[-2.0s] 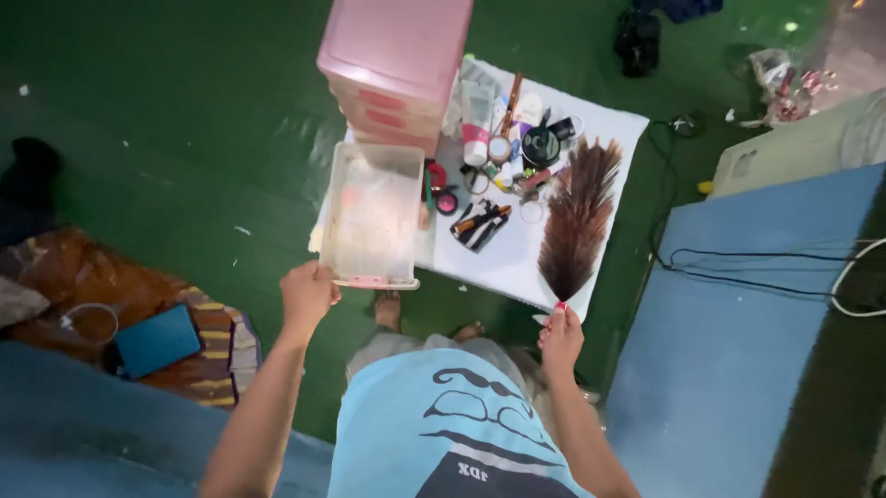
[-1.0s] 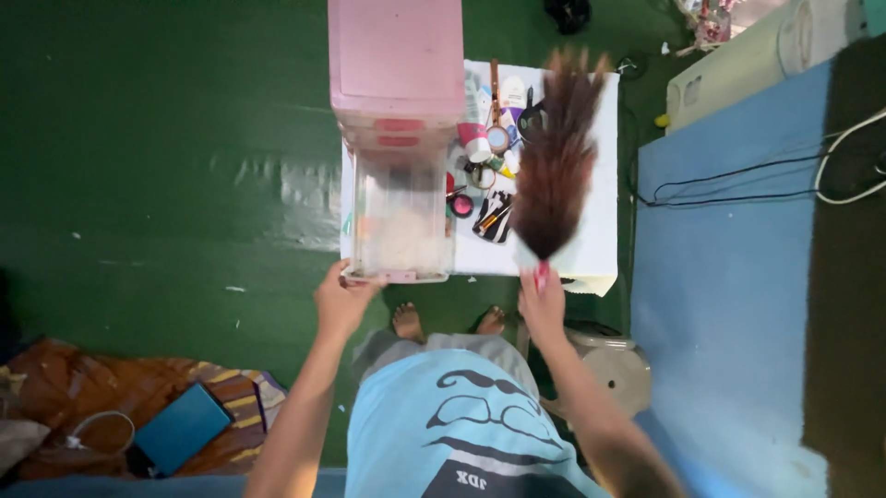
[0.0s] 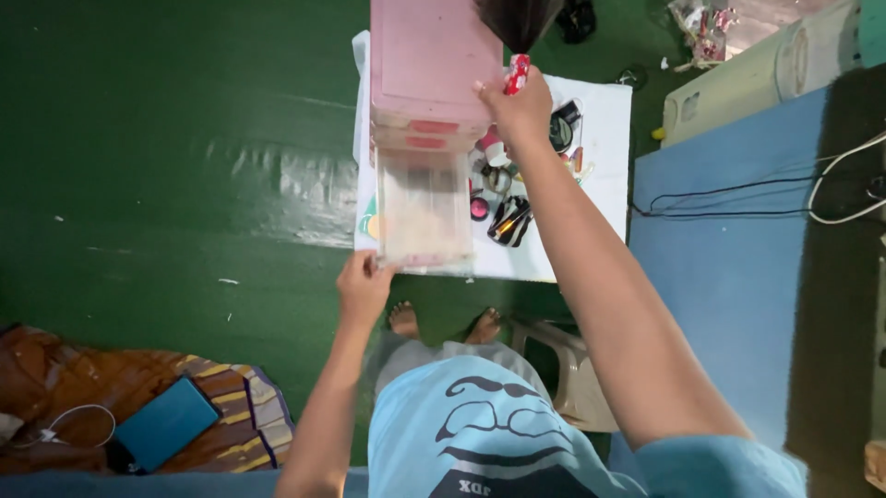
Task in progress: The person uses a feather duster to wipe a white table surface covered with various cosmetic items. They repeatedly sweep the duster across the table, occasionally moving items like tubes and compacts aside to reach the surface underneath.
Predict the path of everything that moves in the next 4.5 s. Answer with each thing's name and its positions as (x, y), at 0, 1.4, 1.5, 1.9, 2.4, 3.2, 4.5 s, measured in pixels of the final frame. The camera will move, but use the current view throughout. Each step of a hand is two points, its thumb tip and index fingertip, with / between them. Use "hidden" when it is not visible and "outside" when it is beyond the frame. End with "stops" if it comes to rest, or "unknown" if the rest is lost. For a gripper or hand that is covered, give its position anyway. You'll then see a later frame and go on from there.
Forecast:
brown feather duster: (521, 19) (604, 277) (618, 265) (627, 207) (618, 152) (619, 140) (544, 231)
white tube with pink band: (494, 126) (494, 126) (494, 126) (494, 126) (494, 126) (485, 123) (510, 232)
left hand: (391, 267)/(376, 263) (460, 284)/(454, 277) (480, 278)/(473, 271) (541, 274)/(536, 267) (526, 302)/(522, 296) (506, 159)/(462, 157) (497, 221)/(533, 235)
right hand: (477, 84)/(504, 83) (604, 347)/(602, 350) (607, 336)/(607, 340) (627, 277)/(627, 283) (635, 229)/(633, 231) (650, 224)/(647, 220) (613, 278)/(614, 263)

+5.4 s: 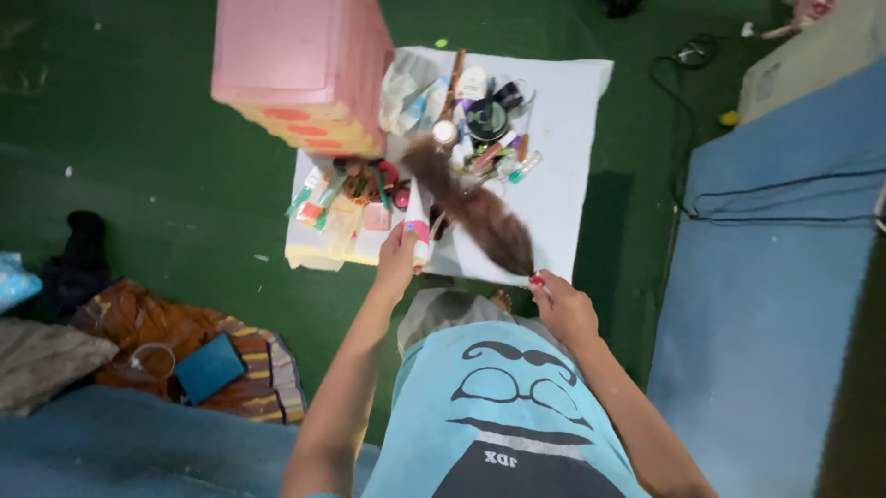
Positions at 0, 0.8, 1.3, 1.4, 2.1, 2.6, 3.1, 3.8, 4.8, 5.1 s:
brown feather duster: (479, 214) (547, 179) (567, 219) (581, 219) (577, 199) (568, 174) (579, 156) (580, 145) (595, 176) (594, 168)
white tube with pink band: (417, 224) (373, 191) stops
round black tin: (486, 120) (486, 120) (486, 120) (486, 120) (486, 120) (486, 120) (488, 119) (476, 220) stops
left hand: (416, 230)/(416, 226) (380, 229)/(365, 206) (394, 239)/(384, 203) (412, 237)/(411, 204) (434, 230)/(416, 197) (483, 143)/(471, 102) (495, 135)/(488, 88) (490, 225)/(485, 182) (494, 163)/(488, 157) (485, 184)/(483, 178)
right hand: (530, 289)/(536, 273) (574, 272)/(583, 264) (585, 304)/(597, 303) (588, 304)/(600, 303) (581, 288)/(591, 288) (584, 261)/(595, 260) (592, 237)/(603, 237) (586, 233)/(597, 233) (594, 267)/(606, 268) (595, 262)/(605, 262)

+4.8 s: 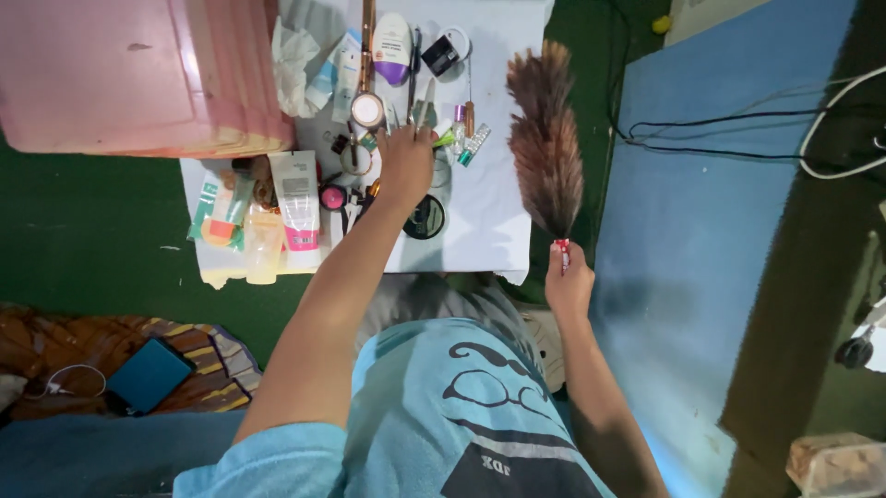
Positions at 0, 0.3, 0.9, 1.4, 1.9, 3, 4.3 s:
brown feather duster: (547, 145) (546, 137) (536, 156) (529, 150) (531, 145) (402, 141) (438, 160)
small round jar with pale top: (367, 109) (367, 109) (377, 114) (373, 112) (373, 142) hidden (365, 147)
small white and pale blue tube: (392, 119) (399, 133) (401, 144) stops
small lime green tube: (444, 140) (448, 159) stops
left hand: (435, 142)/(427, 136) (429, 172)/(426, 164) (369, 128)/(364, 92) (381, 136)/(365, 107) (380, 157)/(366, 126) (338, 109)/(319, 111) (365, 98)/(360, 76)
right hand: (554, 247)/(564, 244) (554, 241)/(563, 238) (551, 252)/(563, 247) (547, 249)/(558, 244) (546, 249)/(557, 243) (472, 222)/(485, 206) (495, 241)/(496, 247)

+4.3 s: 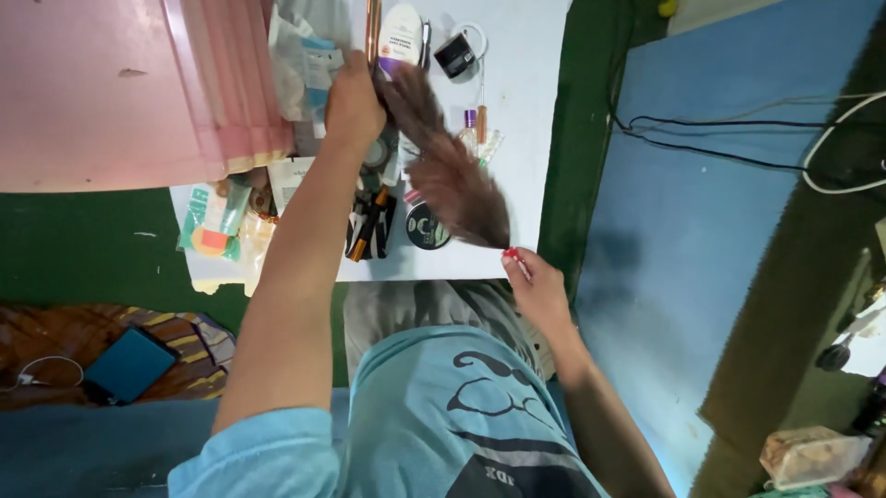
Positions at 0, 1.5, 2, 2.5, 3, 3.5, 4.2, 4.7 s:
brown feather duster: (448, 169) (434, 104) (536, 122) (532, 125) (537, 110) (539, 114) (552, 105) (518, 76)
white bottle with purple cap: (400, 37) (341, 24) (322, 33) stops
long copper tube: (372, 30) (360, 95) (353, 68) stops
small dark jar: (454, 55) (454, 55) (453, 61) (406, 71) (391, 80) (377, 89) stops
round white lid: (471, 40) (471, 40) (471, 40) (471, 40) (471, 40) (457, 36) (396, 47) (396, 47)
thin black makeup pen: (425, 46) (425, 46) (425, 46) (425, 46) (425, 46) (411, 26) (381, 61) (381, 61)
awl with wooden handle: (482, 122) (482, 122) (482, 122) (482, 122) (482, 122) (482, 122) (477, 124) (449, 127)
left hand: (369, 98)/(364, 74) (347, 33)/outside (457, 89)/(442, 39) (407, 87)/(406, 52) (423, 98)/(414, 82) (442, 59)/(454, 40) (456, 110)/(473, 90) (419, 113)/(432, 106)
right hand: (507, 257)/(506, 260) (492, 202)/(495, 200) (553, 226)/(545, 262) (555, 233)/(545, 244) (548, 220)/(545, 246) (554, 224)/(553, 249) (558, 207)/(550, 224) (553, 177)/(558, 165)

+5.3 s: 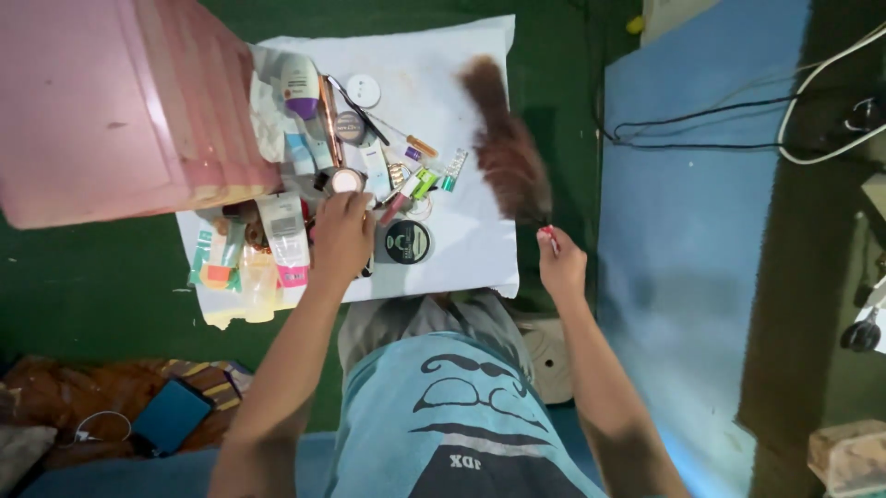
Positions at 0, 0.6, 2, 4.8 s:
brown feather duster: (507, 149) (532, 169) (498, 182) (504, 193)
left hand: (367, 210)/(369, 196) (382, 271)/(379, 253) (392, 288)/(389, 271) unknown
right hand: (541, 232)/(548, 228) (548, 256)/(551, 252) (531, 274)/(540, 266) (549, 282)/(557, 276)

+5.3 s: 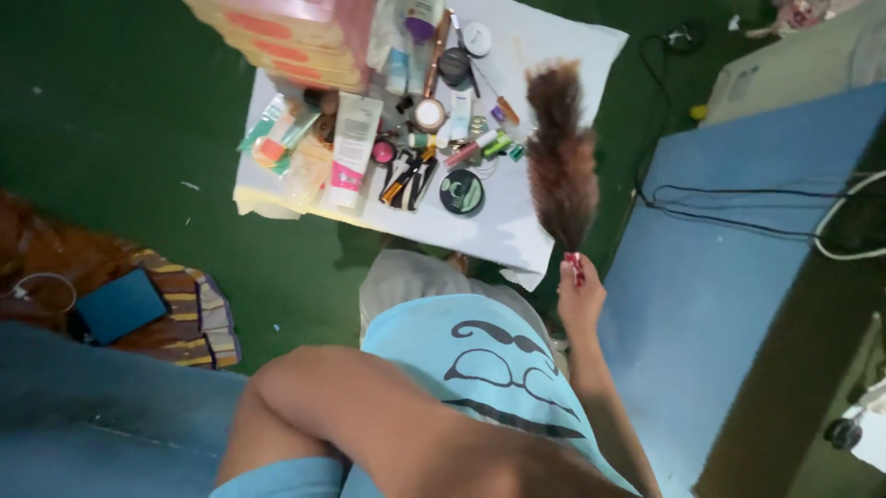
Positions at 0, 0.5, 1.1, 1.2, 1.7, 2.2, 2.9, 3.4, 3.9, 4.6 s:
brown feather duster: (562, 159) (540, 137) (541, 127) (568, 115) (557, 128) (552, 94) (574, 112) (583, 94) (577, 79) (568, 111)
right hand: (566, 263)/(578, 254) (573, 222)/(585, 208) (595, 203)/(604, 189) (600, 209)/(608, 194) (588, 217)/(596, 205) (576, 197)/(582, 184) (561, 213)/(574, 197) (560, 197)/(572, 183) (558, 183)/(568, 170) (579, 209)/(587, 194)

